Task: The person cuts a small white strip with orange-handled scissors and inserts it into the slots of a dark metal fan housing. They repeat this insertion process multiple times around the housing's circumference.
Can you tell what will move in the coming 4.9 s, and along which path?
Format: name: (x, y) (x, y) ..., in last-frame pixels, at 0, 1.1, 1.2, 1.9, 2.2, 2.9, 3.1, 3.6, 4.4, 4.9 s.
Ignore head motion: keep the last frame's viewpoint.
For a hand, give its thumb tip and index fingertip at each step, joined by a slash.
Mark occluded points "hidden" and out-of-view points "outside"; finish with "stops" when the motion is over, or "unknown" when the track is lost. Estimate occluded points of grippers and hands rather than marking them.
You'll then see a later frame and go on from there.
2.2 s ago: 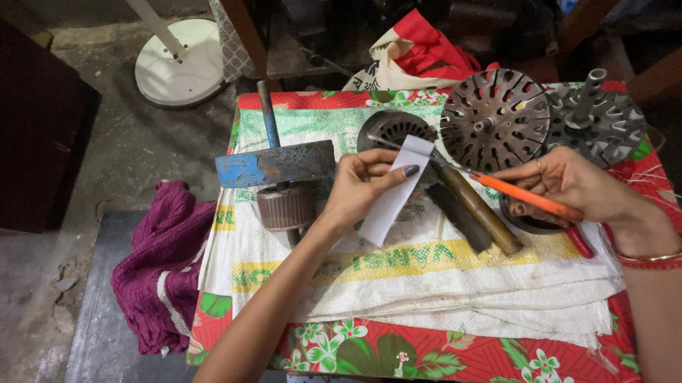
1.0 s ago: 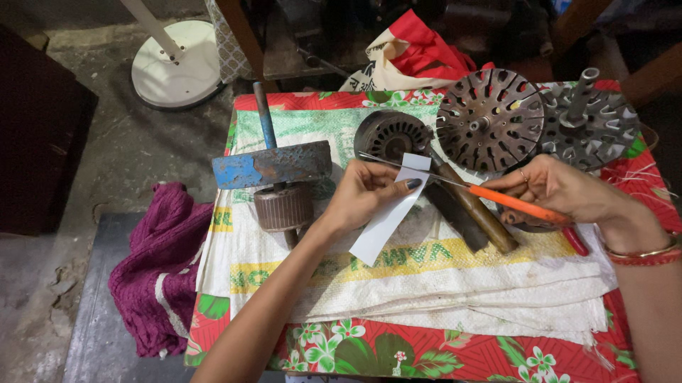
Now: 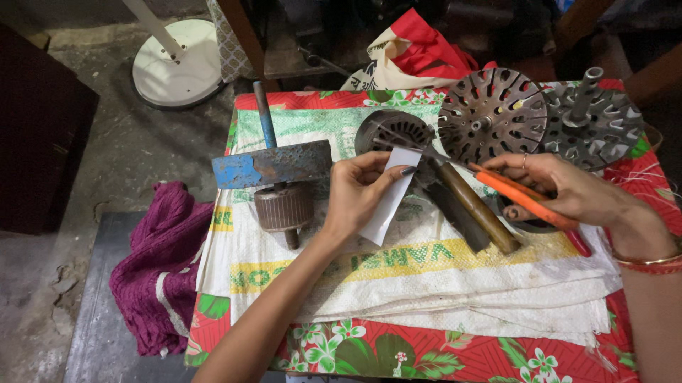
orange-handled scissors: (474, 170) (473, 178) (472, 179) (471, 182) (472, 184) (468, 186) (468, 186) (474, 177) (470, 167) (468, 174)
white paper strip: (390, 196) (397, 190) (396, 191) (399, 198) (399, 197) (401, 201) (399, 206) (395, 191) (403, 181) (400, 181)
left hand: (403, 170)/(404, 160) (400, 169)/(405, 161) (399, 169)/(403, 164) (403, 180)/(409, 172) (403, 176)/(408, 168) (408, 181)/(414, 174) (411, 182)/(416, 182) (402, 167)/(405, 152) (406, 169)/(408, 159) (398, 168)/(404, 156)
right hand: (501, 215)/(476, 169) (515, 210)/(484, 173) (516, 209)/(485, 179) (516, 210)/(488, 182) (518, 212)/(488, 184) (498, 216)/(479, 194) (500, 217)/(481, 194) (502, 234)/(480, 175) (506, 202)/(484, 163) (503, 214)/(477, 173)

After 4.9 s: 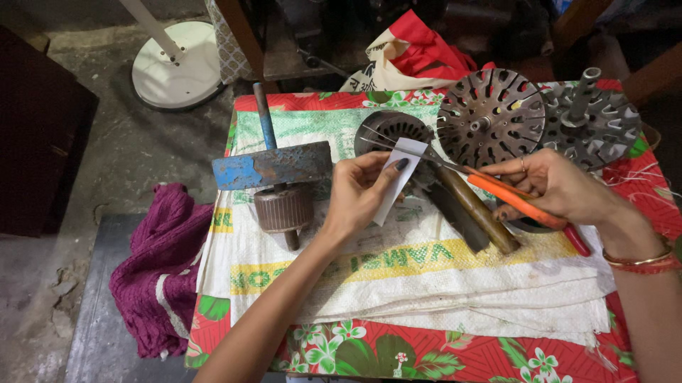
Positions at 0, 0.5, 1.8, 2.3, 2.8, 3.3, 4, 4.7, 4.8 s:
white paper strip: (399, 181) (398, 184) (402, 185) (399, 167) stops
right hand: (501, 213)/(475, 172) (505, 211)/(478, 176) (499, 212)/(473, 172) (490, 219)/(474, 170) (488, 220)/(465, 178) (492, 216)/(473, 176) (492, 220)/(473, 176) (496, 212)/(474, 179) (500, 211)/(476, 179)

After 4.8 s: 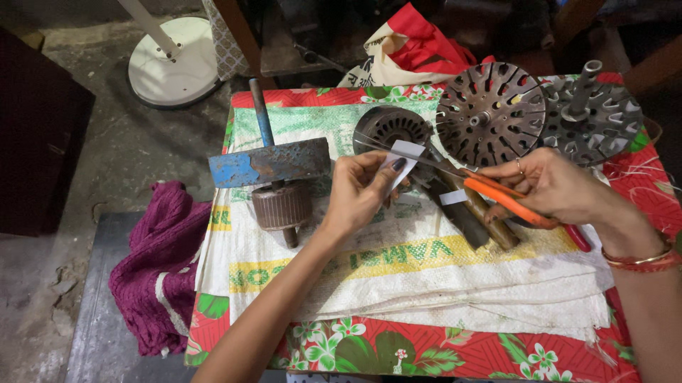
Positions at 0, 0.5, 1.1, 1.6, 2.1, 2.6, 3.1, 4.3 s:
orange-handled scissors: (461, 178) (460, 181) (462, 167) (461, 162) (458, 166) (455, 175) (453, 178) (455, 165)
right hand: (498, 209)/(475, 177) (498, 213)/(466, 181) (487, 218)/(469, 168) (486, 218)/(466, 166) (481, 216)/(467, 164) (482, 219)/(463, 177) (481, 217)/(461, 175) (481, 220)/(464, 166)

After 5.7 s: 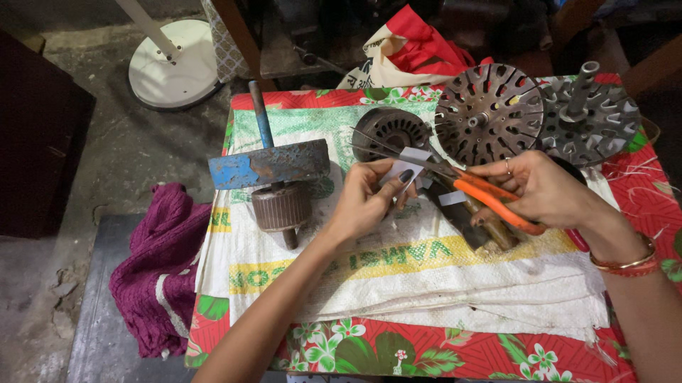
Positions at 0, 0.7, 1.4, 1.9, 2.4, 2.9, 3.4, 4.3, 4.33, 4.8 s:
orange-handled scissors: (452, 177) (455, 160) (452, 170) (453, 174) (452, 176) (452, 163) (451, 166) (448, 176) (448, 176) (453, 166)
white paper strip: (405, 170) (393, 158) (396, 156) (394, 156) (403, 163) (393, 156) (397, 156) (406, 169) stops
left hand: (404, 180)/(414, 186) (397, 165)/(410, 156) (392, 165)/(407, 159) (393, 164)/(405, 167) (401, 172)/(412, 167) (393, 163)/(407, 156) (394, 166)/(408, 165) (403, 178)/(413, 180) (402, 179)/(412, 179) (403, 173)/(417, 169)
right hand: (476, 216)/(461, 176) (475, 219)/(459, 159) (475, 213)/(462, 169) (480, 210)/(461, 173) (481, 213)/(462, 176) (476, 214)/(463, 162) (476, 218)/(465, 162) (476, 219)/(456, 175) (476, 218)/(457, 175) (479, 212)/(463, 161)

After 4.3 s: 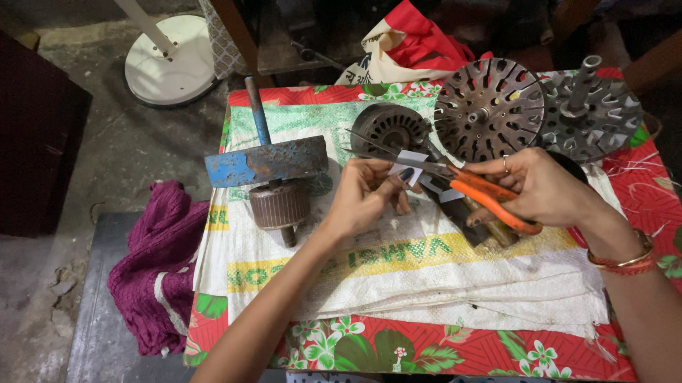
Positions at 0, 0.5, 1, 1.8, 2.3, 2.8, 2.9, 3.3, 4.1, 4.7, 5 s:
orange-handled scissors: (450, 174) (455, 164) (454, 159) (453, 172) (455, 171) (453, 173) (455, 172) (452, 173) (451, 175) (513, 102) (611, 55)
white paper strip: (407, 167) (408, 166) (393, 153) (389, 150) (389, 145) (400, 154) (399, 154) (406, 162) (411, 164) (412, 174) (412, 179)
left hand: (403, 177)/(413, 177) (404, 171)/(418, 167) (392, 159)/(379, 119) (390, 158)/(395, 152) (382, 154)/(393, 151) (386, 162)/(401, 166) (385, 161)/(399, 165) (393, 168)/(407, 176) (397, 176)/(411, 178) (419, 190)/(416, 170) (394, 173)/(395, 144)
right hand: (477, 217)/(458, 173) (480, 211)/(464, 159) (472, 217)/(463, 154) (480, 214)/(458, 174) (481, 214)/(462, 172) (478, 213)/(465, 172) (480, 211)/(464, 170) (478, 214)/(463, 168) (484, 209)/(463, 171) (517, 145)/(529, 92) (607, 111)/(636, 56)

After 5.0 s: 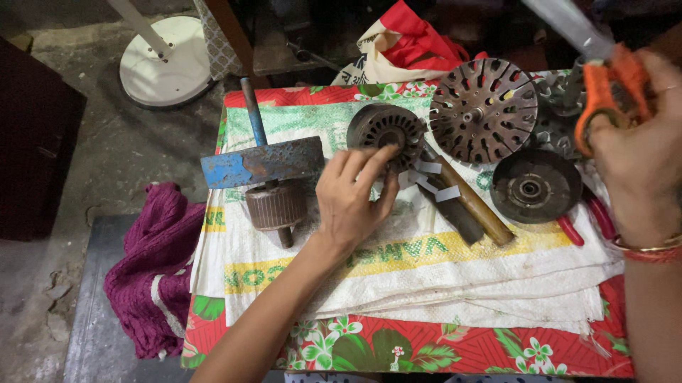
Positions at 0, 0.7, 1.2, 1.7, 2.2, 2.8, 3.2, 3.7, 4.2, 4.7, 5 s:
orange-handled scissors: (602, 55) (578, 130) stops
white paper strip: (408, 179) (408, 179) (420, 163) (431, 148) (414, 170) (411, 171) (410, 169) (411, 175) (413, 172) (410, 172) (407, 173)
left hand: (390, 173)/(390, 145) (388, 171)/(374, 119) (374, 171)/(380, 127) (399, 185)/(388, 137) (394, 185)/(402, 162) (409, 197)/(406, 164) (390, 188)/(399, 174) (402, 187)/(406, 172) (397, 192)/(405, 175) (390, 184)/(399, 172) (392, 184)/(399, 170)
right hand: (599, 110)/(627, 56) (610, 154)/(607, 125) (406, 183)/(414, 174) (445, 147)/(441, 134) (425, 173)/(419, 162) (424, 172)/(419, 161) (420, 177)/(414, 162) (420, 175)/(413, 167) stops

